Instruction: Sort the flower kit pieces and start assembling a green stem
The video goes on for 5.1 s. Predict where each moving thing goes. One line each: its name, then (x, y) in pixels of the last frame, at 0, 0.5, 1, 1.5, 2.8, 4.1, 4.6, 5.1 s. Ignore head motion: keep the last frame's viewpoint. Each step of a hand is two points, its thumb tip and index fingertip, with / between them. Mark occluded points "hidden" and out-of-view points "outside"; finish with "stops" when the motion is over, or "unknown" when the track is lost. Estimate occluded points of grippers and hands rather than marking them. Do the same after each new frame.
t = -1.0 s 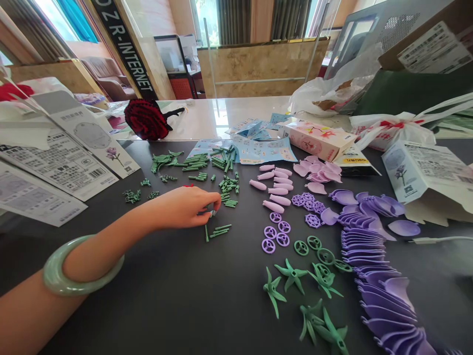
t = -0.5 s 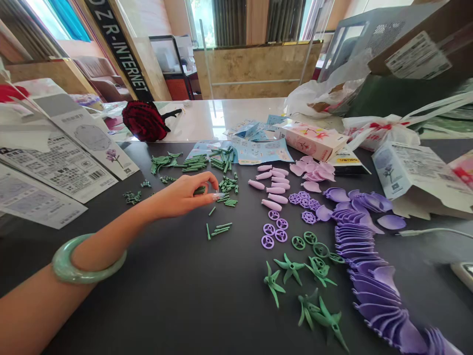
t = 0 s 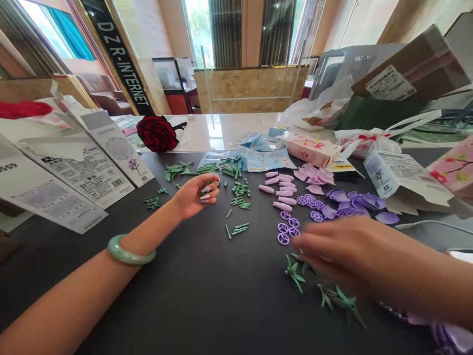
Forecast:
green branched stem tube: hidden (204, 184) (225, 212) (236, 232) hidden hidden hidden hidden
green branched stem tube: hidden (209, 184) (230, 213) (243, 233) hidden hidden hidden hidden
left hand: (218, 177)/(216, 182) (211, 175)/(215, 174) (236, 181)/(242, 207) (256, 203)/(260, 242) (261, 329)/(258, 333) (262, 335)/(262, 328) (262, 325)/(262, 329) (267, 327)/(262, 328)
right hand: (301, 264)/(305, 270) (231, 212)/(230, 219) (247, 206)/(243, 205) (261, 229)/(258, 229) (231, 202)/(229, 197) unknown

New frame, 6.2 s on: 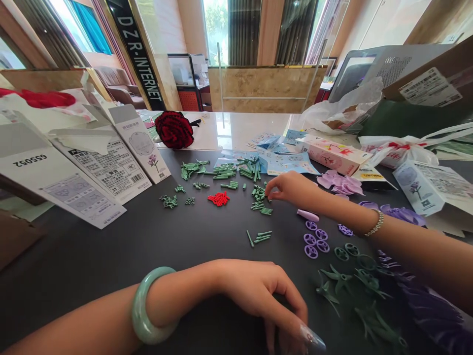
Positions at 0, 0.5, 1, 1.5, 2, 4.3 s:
small green connector: hidden hidden (288, 202) (350, 344) outside (346, 348)
left hand: outside/(299, 351) outside/(299, 353) outside/(295, 346) outside/(292, 346) (363, 321)/(322, 326) (312, 327)/(332, 335)
right hand: (269, 196)/(264, 199) (265, 199)/(259, 202) (301, 208)/(291, 207) outside outside outside

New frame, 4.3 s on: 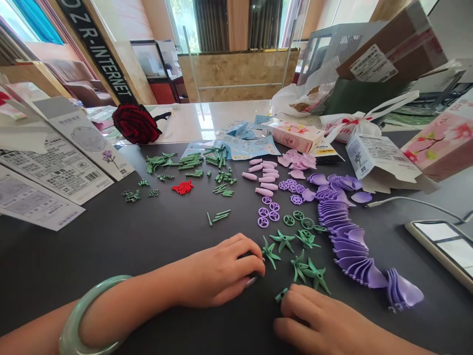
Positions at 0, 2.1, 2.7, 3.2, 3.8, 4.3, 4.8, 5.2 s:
blue instruction sheet: (251, 148) (246, 117) (246, 113) (266, 129) (276, 132) (269, 135) (272, 150) (272, 149)
left hand: (248, 283)/(262, 285) (216, 117)/(207, 114) (233, 112)/(225, 103) (245, 113)/(243, 99) (237, 110)/(233, 114) (229, 123)/(226, 119) (241, 125)/(243, 122) (241, 124)/(243, 120)

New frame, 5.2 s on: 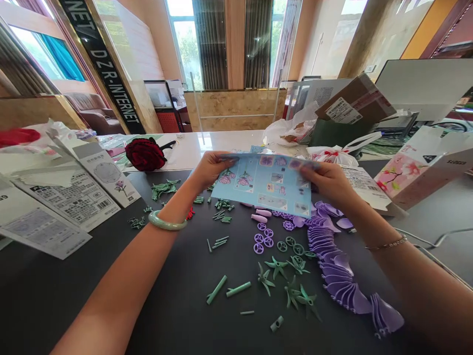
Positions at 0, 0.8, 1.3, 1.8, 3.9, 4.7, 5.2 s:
blue instruction sheet: (265, 182) (268, 182) (276, 161) (240, 163) (246, 164) (247, 174) (247, 174)
left hand: (239, 163)/(240, 160) (237, 180)/(244, 173) (245, 182)/(251, 167) (219, 164)/(221, 163) (210, 159)/(213, 149) (238, 175)/(244, 160) (223, 302)/(226, 283)
right hand: (294, 174)/(291, 173) (300, 182)/(295, 176) (299, 176)/(299, 182) (332, 163)/(332, 167) (249, 178)/(248, 169) (278, 231)/(274, 211) (276, 301)/(266, 299)

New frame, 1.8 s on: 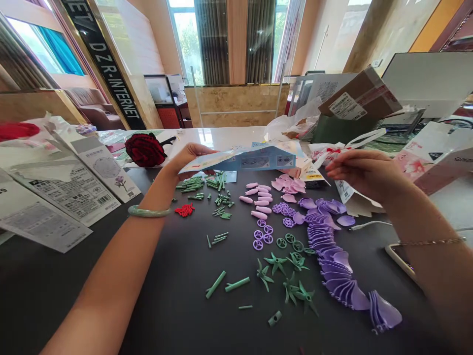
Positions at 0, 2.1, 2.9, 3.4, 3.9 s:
blue instruction sheet: (240, 159) (246, 161) (248, 168) stops
left hand: (219, 160)/(221, 158) (210, 155)/(213, 145) (238, 171)/(244, 156) (221, 297)/(224, 278) (218, 304)/(219, 298)
right hand: (334, 160)/(334, 163) (249, 175)/(248, 166) (277, 228)/(274, 208) (274, 297)/(264, 294) (251, 298)/(245, 304)

